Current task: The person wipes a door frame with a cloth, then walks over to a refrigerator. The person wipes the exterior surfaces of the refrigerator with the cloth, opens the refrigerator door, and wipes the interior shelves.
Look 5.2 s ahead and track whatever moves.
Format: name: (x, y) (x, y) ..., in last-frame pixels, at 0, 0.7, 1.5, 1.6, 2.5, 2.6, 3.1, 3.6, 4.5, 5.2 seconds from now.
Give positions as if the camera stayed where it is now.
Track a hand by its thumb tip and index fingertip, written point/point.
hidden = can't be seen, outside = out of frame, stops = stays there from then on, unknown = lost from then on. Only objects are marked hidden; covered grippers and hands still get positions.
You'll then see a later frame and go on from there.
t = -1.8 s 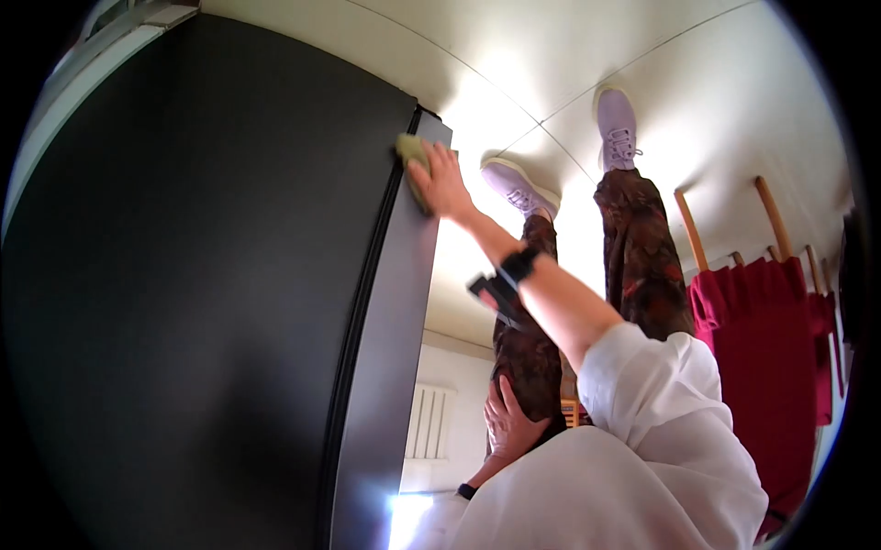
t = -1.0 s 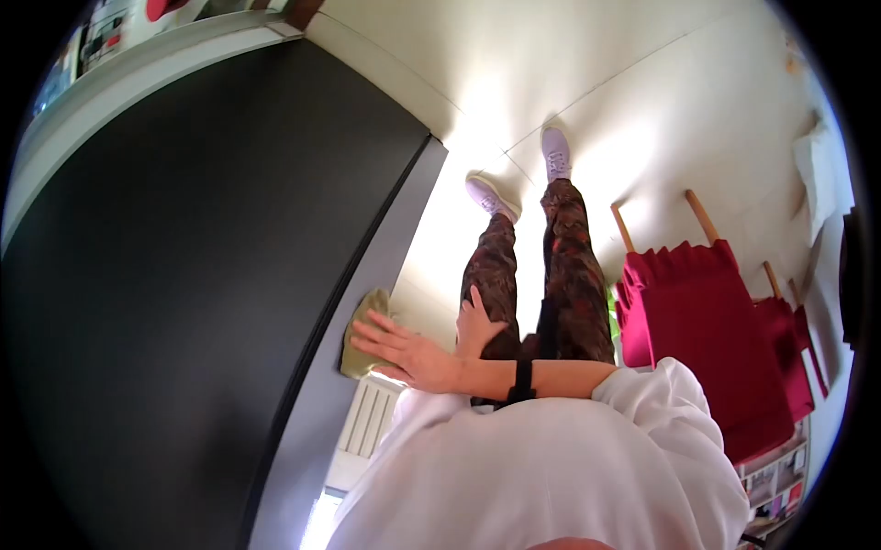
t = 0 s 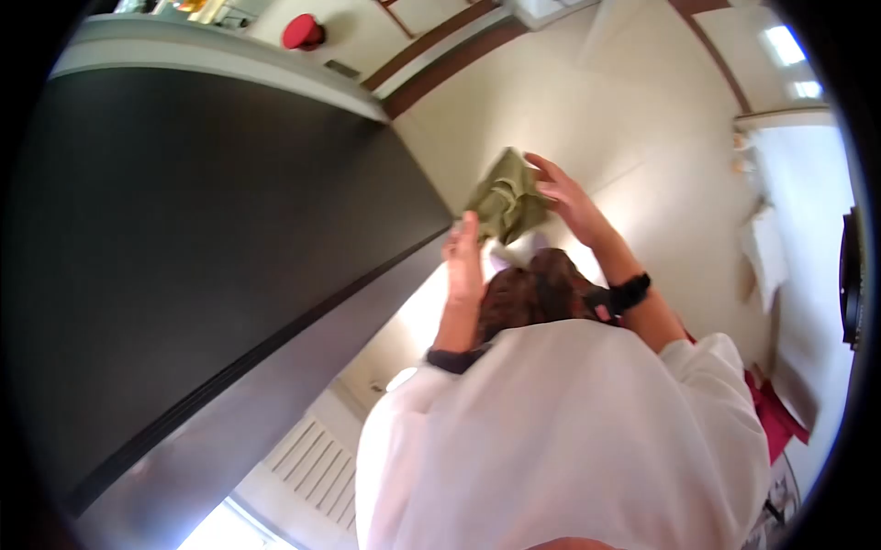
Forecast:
olive green cloth: (508, 199) (479, 287) (477, 307) (478, 289) (504, 280) (513, 301) (497, 317) (498, 320) (496, 267) (493, 296)
left hand: (474, 209)/(484, 200) (443, 334)/(434, 315) (449, 299)/(439, 278) (463, 280)/(443, 262) (482, 310)/(474, 299) (491, 317)/(482, 305) (483, 335)/(473, 332) (510, 357)/(501, 350) (487, 302)/(475, 312) (486, 303)/(487, 301)
right hand: (552, 174)/(531, 153) (500, 231)/(488, 239) (500, 294)/(458, 253) (495, 290)/(456, 255) (525, 211)/(496, 195) (527, 238)/(496, 192) (503, 294)/(490, 285) (529, 298)/(529, 292) (525, 226)/(515, 222) (515, 277)/(511, 268)

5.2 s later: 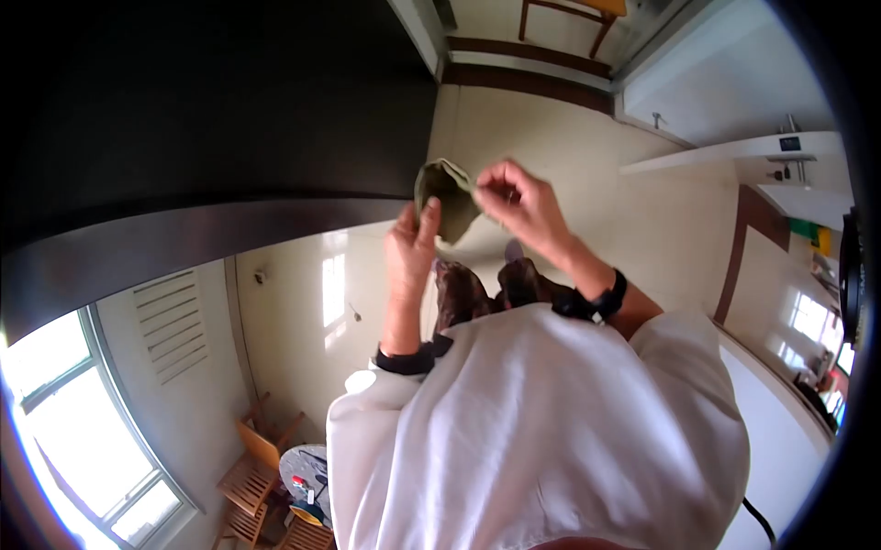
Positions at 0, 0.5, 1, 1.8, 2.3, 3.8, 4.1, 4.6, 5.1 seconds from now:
olive green cloth: (446, 199) (453, 217) (435, 213) (466, 275) (477, 266) hidden (84, 304) (337, 244) (148, 390)
left hand: (434, 203)/(433, 209) (432, 234)/(427, 222) (395, 223)/(373, 198) (466, 245)/(461, 242) (467, 268)/(446, 247) unknown
right hand: (482, 192)/(484, 183) (494, 204)/(478, 177) (470, 228)/(464, 207) (498, 232)/(479, 204) (479, 235)/(463, 230) unknown

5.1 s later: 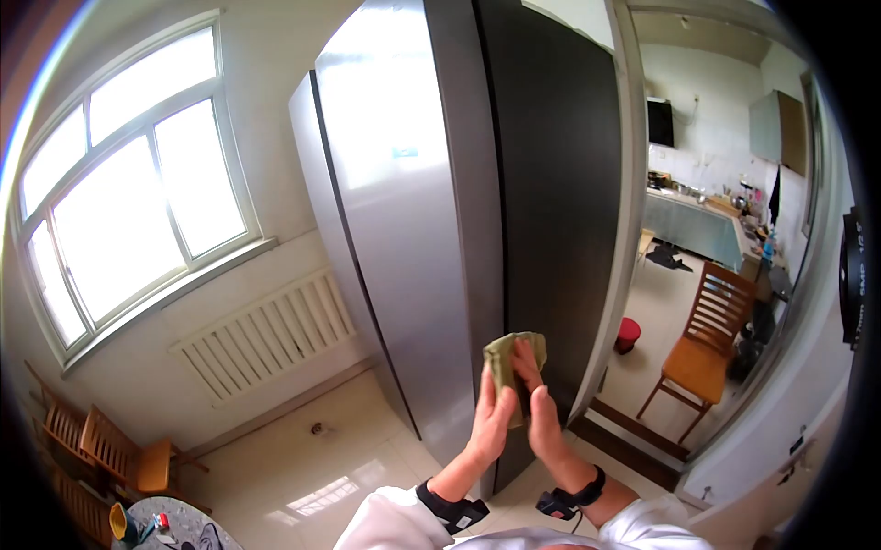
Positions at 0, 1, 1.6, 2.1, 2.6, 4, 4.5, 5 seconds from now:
olive green cloth: (513, 363) (390, 70) (412, 13) (423, 120) hidden (346, 164) (340, 109) (368, 118)
left hand: (505, 385)/(495, 354) (394, 86)/(368, 68) (438, 30)/(412, 5) (452, 144)/(414, 104) unknown
right hand: (540, 392)/(519, 356) (619, 481)/(612, 483) (636, 465)/(625, 470) (617, 455)/(606, 460) unknown

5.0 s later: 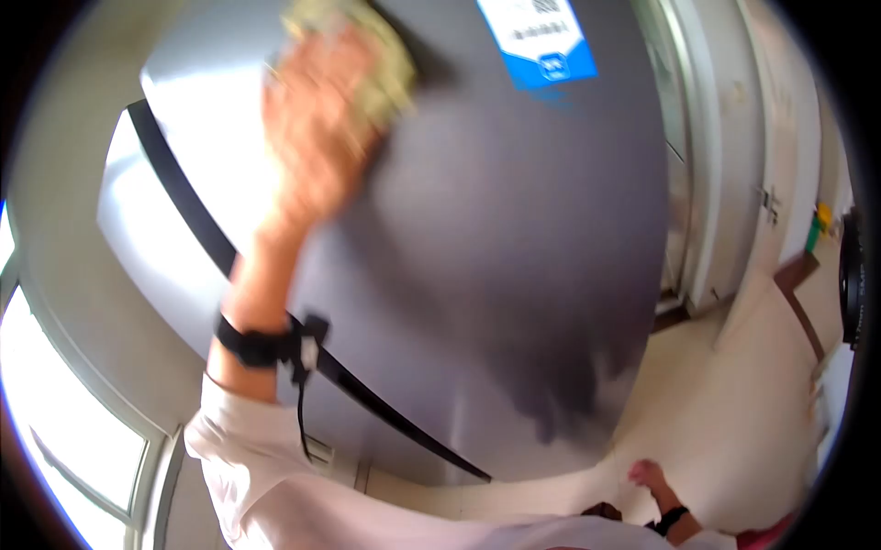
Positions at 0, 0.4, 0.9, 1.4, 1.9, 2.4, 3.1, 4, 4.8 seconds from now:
olive green cloth: (351, 58) (538, 226) (604, 307) (421, 319) (296, 320) (215, 244) (130, 131) (262, 328) (415, 438)
left hand: (371, 127)/(376, 67) (547, 283)/(581, 231) (577, 381)/(609, 336) (315, 474)/(314, 458) (311, 491)/(306, 476) (325, 497)/(318, 476) (325, 503)/(324, 489) (340, 541)/(343, 532) outside
right hand: (634, 466)/(631, 469) (626, 461)/(620, 462) (583, 367)/(618, 324) (214, 148)/(193, 106) (308, 346)/(295, 330) (160, 164)/(158, 145) (144, 148)/(141, 133) (265, 332)/(259, 324) (420, 433)/(418, 428)

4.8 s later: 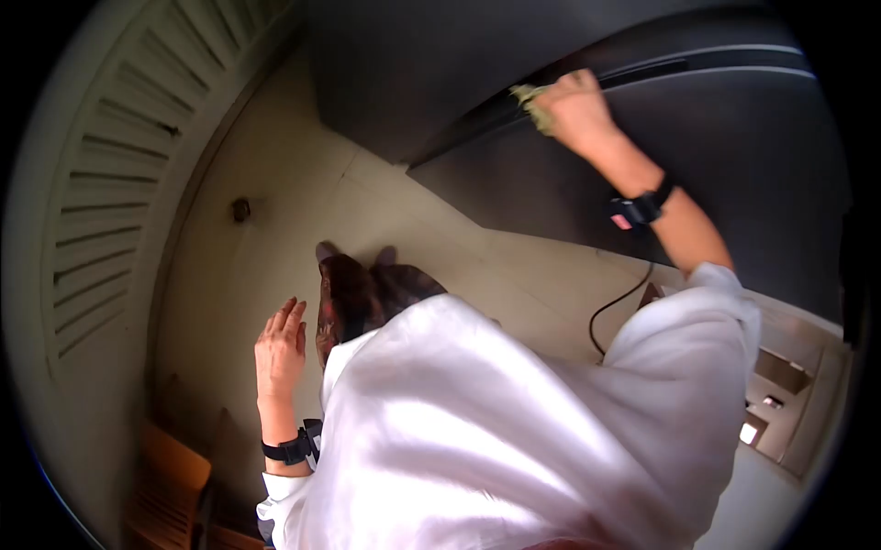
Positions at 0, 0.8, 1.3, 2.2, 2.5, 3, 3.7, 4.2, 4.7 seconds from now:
olive green cloth: (537, 106) (506, 142) (512, 148) (496, 164) (554, 172) (491, 168) (557, 231) (511, 212) (636, 347)
left hand: (300, 325)/(303, 304) (355, 355)/(344, 337) (396, 327)/(387, 311) (444, 283)/(437, 268) (440, 275)/(433, 263) (436, 283)/(427, 269) (437, 274)/(429, 262) (442, 284)/(434, 271) (476, 340)/(466, 308)
right hand: (557, 111)/(556, 103) (514, 154)/(506, 144) (522, 160)/(511, 145) (512, 170)/(501, 167) (574, 184)/(546, 177) (505, 177)/(490, 163) (573, 237)/(558, 230) (536, 220)/(522, 211) (638, 332)/(639, 327)

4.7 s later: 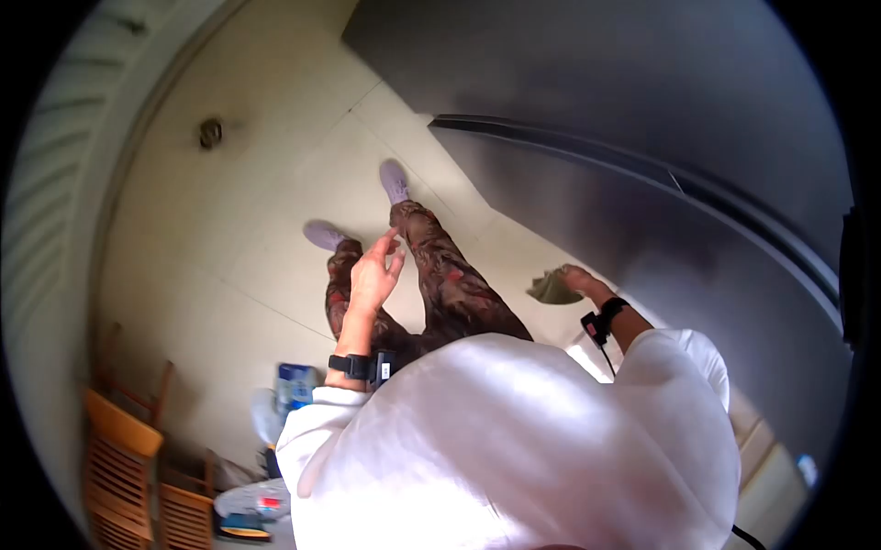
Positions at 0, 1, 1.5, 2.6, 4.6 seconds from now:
olive green cloth: (555, 287) (590, 270) (627, 217) (654, 250) (578, 188)
left hand: (403, 256)/(397, 231) (580, 298)/(601, 269) (769, 249)/(783, 265) (757, 225)/(767, 223) (703, 163)/(734, 169)
right hand: (556, 274)/(559, 271) (591, 266)/(584, 249) (632, 235)/(629, 216) (652, 248)/(645, 264) (582, 178)/(583, 195)

